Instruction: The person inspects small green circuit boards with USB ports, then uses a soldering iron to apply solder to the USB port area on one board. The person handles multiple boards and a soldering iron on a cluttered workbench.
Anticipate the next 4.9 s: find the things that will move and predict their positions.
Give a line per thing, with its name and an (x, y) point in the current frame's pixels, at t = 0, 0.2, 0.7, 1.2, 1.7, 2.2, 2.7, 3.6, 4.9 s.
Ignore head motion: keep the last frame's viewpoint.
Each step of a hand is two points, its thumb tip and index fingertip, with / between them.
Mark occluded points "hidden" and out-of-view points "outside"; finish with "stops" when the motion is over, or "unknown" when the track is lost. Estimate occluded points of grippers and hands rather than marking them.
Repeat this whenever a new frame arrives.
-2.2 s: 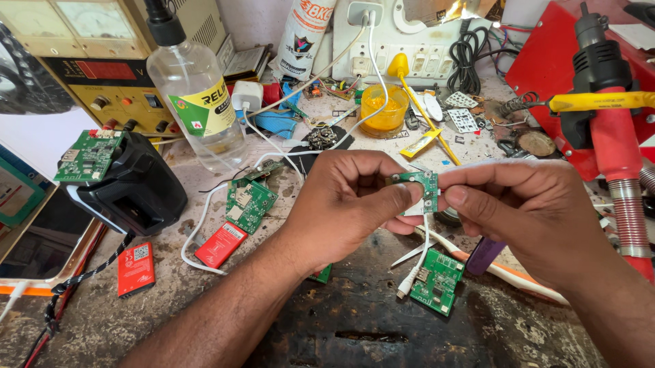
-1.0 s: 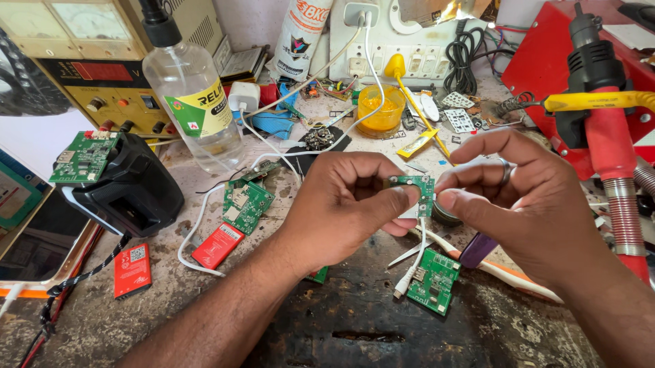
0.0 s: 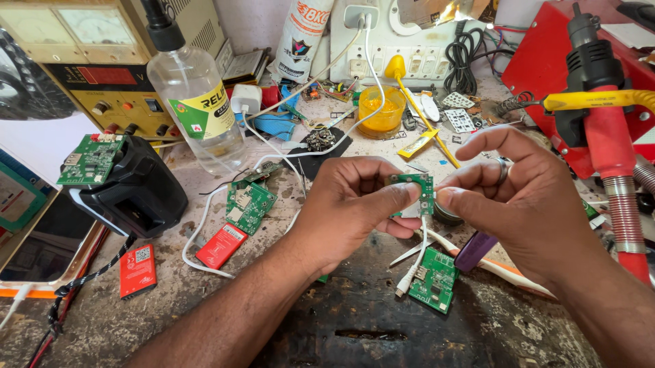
small green circuit board with USB port and card slot: (412, 194) (413, 195) (442, 187) (430, 189) (375, 200) (382, 197) (397, 192) (406, 174) hidden
purple cylindrical battery with wires: (475, 251) (475, 252) (515, 237) (487, 234) hidden hidden hidden hidden (560, 240)
left hand: (411, 192)/(415, 190) (411, 193)/(415, 192) (418, 203)/(437, 180) (423, 243)/(421, 196) (386, 242)/(374, 202) (402, 249)/(375, 216) (419, 247)/(391, 216) (424, 212)/(398, 182) (323, 243)/(318, 187)
right hand: (449, 199)/(462, 158) (449, 201)/(462, 160) (478, 191)/(472, 180) (453, 194)/(449, 183) (413, 226)/(416, 215) (433, 231)/(436, 223) (447, 227)/(447, 212) (446, 199)/(448, 183) (492, 172)/(492, 161)

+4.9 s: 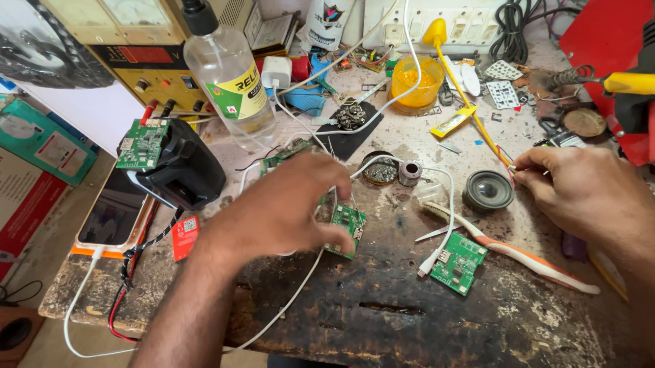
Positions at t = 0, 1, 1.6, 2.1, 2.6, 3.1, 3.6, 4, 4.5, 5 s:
larger green circuit board with USB port: (457, 263) (457, 263) (457, 263) (453, 221) (433, 177) (449, 185) (449, 181) (448, 177) stops
green circuit board with red connector: (347, 229) (394, 254) (396, 252) (397, 237) stops
purple cylindrical battery with wires: (574, 245) (581, 242) (570, 228) stops
left hand: (344, 246)/(341, 196) (397, 287)/(416, 229) (413, 258)/(407, 219) (435, 217)/(446, 179) (424, 171)/(439, 132) (425, 161)/(446, 132) (427, 163)/(451, 131) (423, 155)/(448, 124) stops
right hand: (515, 175)/(517, 162) (519, 187)/(516, 160) (455, 299)/(469, 219) (454, 263)/(465, 186) (447, 215)/(452, 138) (467, 210)/(468, 132) stops

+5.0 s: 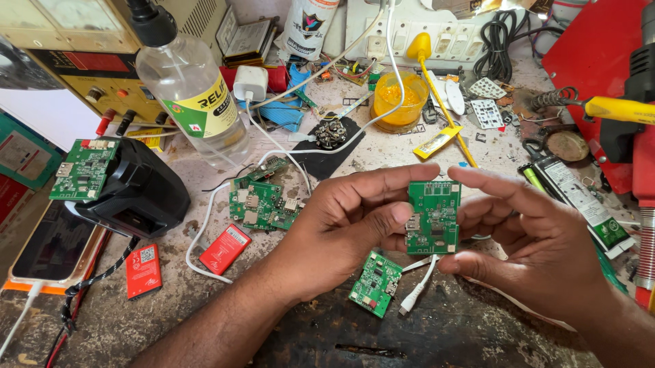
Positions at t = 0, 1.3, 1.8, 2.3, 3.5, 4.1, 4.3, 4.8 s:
small green circuit board with USB port and card slot: (286, 212) (286, 212) (286, 212) (298, 226) (363, 310) (361, 307) stops
larger green circuit board with USB port: (433, 217) (288, 162) hidden hidden (222, 236) stops
yellow soldering iron: (616, 108) (616, 108) (616, 108) (616, 108) (605, 89) (502, 191) (493, 193) (496, 158)
left hand: (409, 212)/(434, 171) (268, 151)/(288, 133) (280, 214)/(288, 180) (293, 253)/(295, 223) outside/(364, 309) (351, 362)/(350, 305) (347, 357)/(345, 304) (350, 364)/(340, 301)
right hand: (454, 266)/(454, 178) (469, 213)/(446, 204) (470, 207)/(459, 198) (501, 178)/(492, 172) (575, 113)/(611, 85) (437, 212)/(453, 208) (433, 215)/(447, 212) (437, 180)/(450, 202)

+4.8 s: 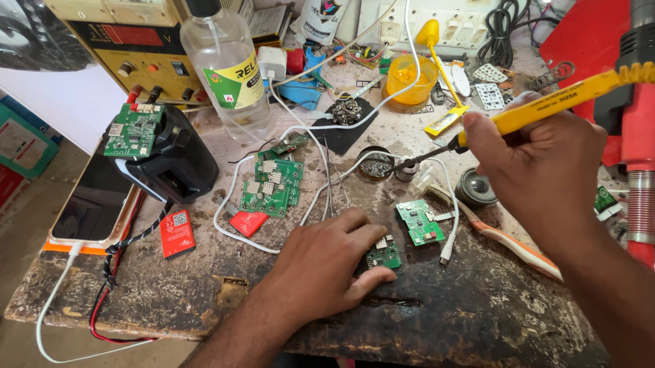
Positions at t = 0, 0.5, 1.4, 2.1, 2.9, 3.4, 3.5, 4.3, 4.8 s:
yellow soldering iron: (507, 122) (511, 144) (518, 177) (571, 122) (548, 220) (511, 240) (511, 239) (510, 243) (552, 222)
small round metal flux tin: (376, 164) (378, 174) (384, 184) stops
left hand: (391, 281)/(379, 234) (376, 210)/(365, 158) (383, 215)/(385, 160) (389, 221)/(378, 165) (373, 204)/(388, 162) (376, 205)/(379, 167) (375, 205)/(376, 166) stops
right hand: (471, 119)/(479, 140) (473, 137)/(479, 152) (486, 161)/(498, 166) (581, 105)/(574, 105) (546, 213)/(552, 209) (495, 239)/(518, 220) (493, 234)/(517, 220) (492, 233)/(513, 224) (549, 218)/(559, 217)

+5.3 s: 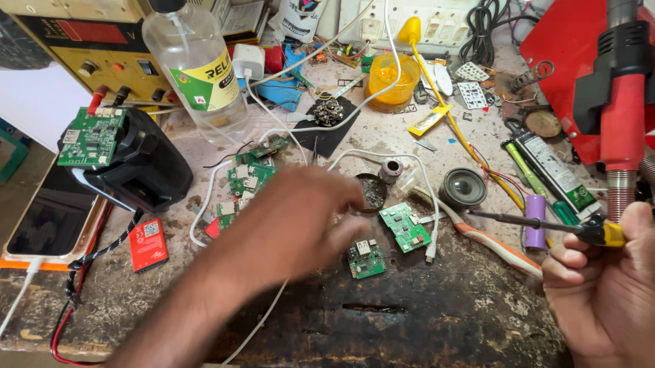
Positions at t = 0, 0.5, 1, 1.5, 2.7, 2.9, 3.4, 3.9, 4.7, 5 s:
small green circuit board with USB port and card slot: (365, 259) (370, 261) (374, 267) (374, 263) (374, 257) (377, 262) (380, 270) (394, 293) (403, 252) (394, 253)
yellow soldering iron: (604, 233) (575, 288) (572, 302) (562, 290) (572, 295) (576, 297) (581, 296) (587, 296) (594, 294) (598, 282)
left hand: (354, 230)/(347, 217) (372, 290)/(363, 244) (373, 291)/(374, 246) (375, 284)/(378, 230) (383, 296)/(374, 202) (389, 296)/(384, 239) (395, 301)/(381, 247) (400, 275)/(387, 251) (394, 245)/(407, 220) (406, 277)/(403, 230)
right hand: (644, 226)/(599, 249) (593, 315)/(588, 300) (602, 315)/(579, 313) (587, 304)/(564, 300) (592, 320)/(565, 314) (595, 328)/(568, 320) (604, 331)/(575, 317) (610, 334)/(575, 320) (625, 333)/(591, 320) (630, 314)/(595, 303)

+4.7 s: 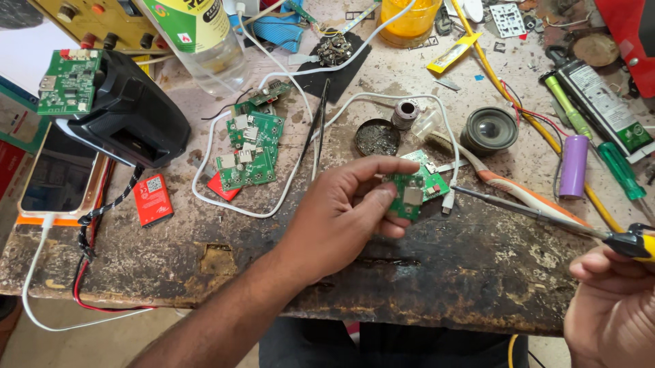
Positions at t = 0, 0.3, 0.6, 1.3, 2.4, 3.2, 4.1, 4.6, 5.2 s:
small green circuit board with USB port and card slot: (406, 196) (396, 198) (402, 195) (407, 210) stops
yellow soldering iron: (629, 243) (636, 231) (629, 227) (623, 236) (616, 236) (611, 242) stops
left hand: (396, 189)/(413, 162) (409, 223)/(408, 174) (407, 205)/(413, 165) (409, 221)/(412, 182) (409, 216)/(411, 178) (407, 215)/(411, 181) stops
right hand: outside/(621, 271) outside/(628, 254) outside/(619, 251) (652, 256)/(616, 259) (644, 259)/(603, 260) (636, 264)/(601, 265) (643, 265)/(607, 266) stops

